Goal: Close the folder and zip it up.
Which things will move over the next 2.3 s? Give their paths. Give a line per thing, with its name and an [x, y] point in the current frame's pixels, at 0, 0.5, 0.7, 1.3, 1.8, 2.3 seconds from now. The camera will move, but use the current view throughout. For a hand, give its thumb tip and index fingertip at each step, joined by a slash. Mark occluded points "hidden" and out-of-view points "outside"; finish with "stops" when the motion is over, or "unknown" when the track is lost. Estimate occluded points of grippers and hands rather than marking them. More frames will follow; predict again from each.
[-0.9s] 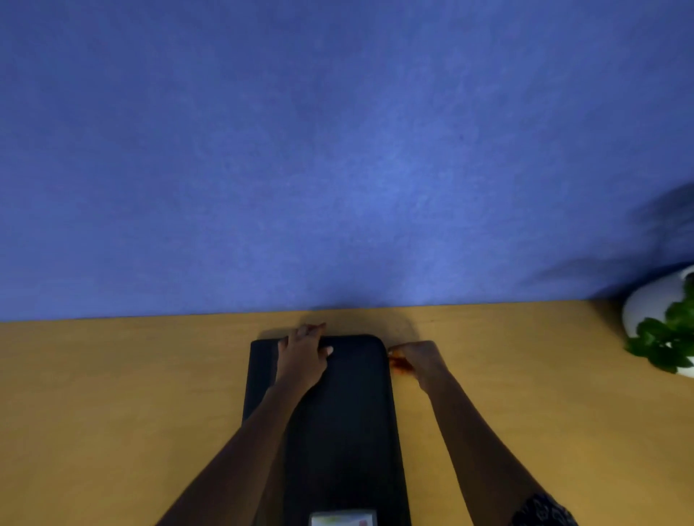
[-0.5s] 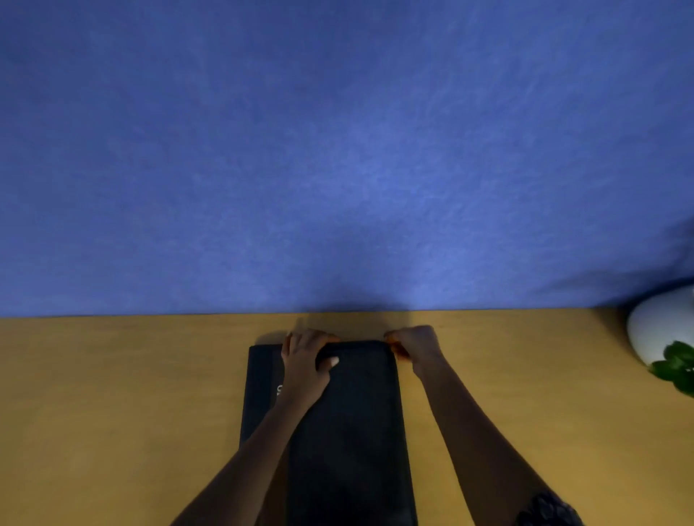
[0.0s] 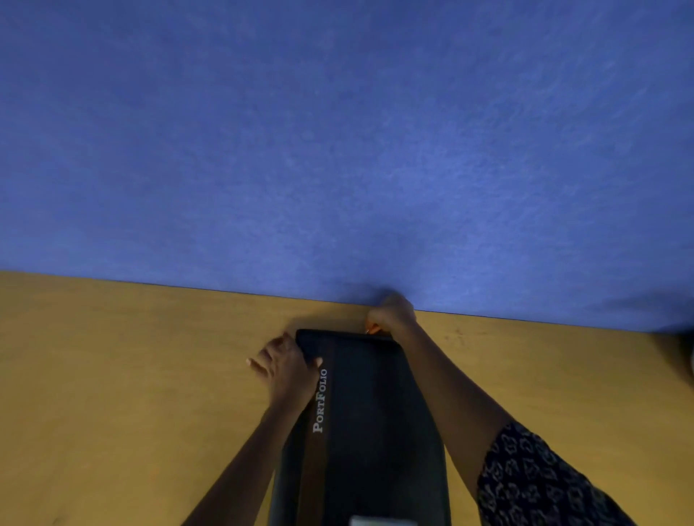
black zippered portfolio folder: [363, 445] [361, 446] [361, 445] [363, 467] [359, 473] [229, 461]
left hand: [316, 358]/[285, 336] [315, 370]/[293, 344] [314, 373]/[291, 348] [291, 449]/[282, 430] [287, 449]/[271, 433] [156, 432]/[155, 415]
right hand: [367, 322]/[374, 317] [302, 318]/[306, 318] [319, 322]/[316, 324] [431, 447]/[446, 445] [423, 456]/[432, 449] [302, 440]/[314, 432]

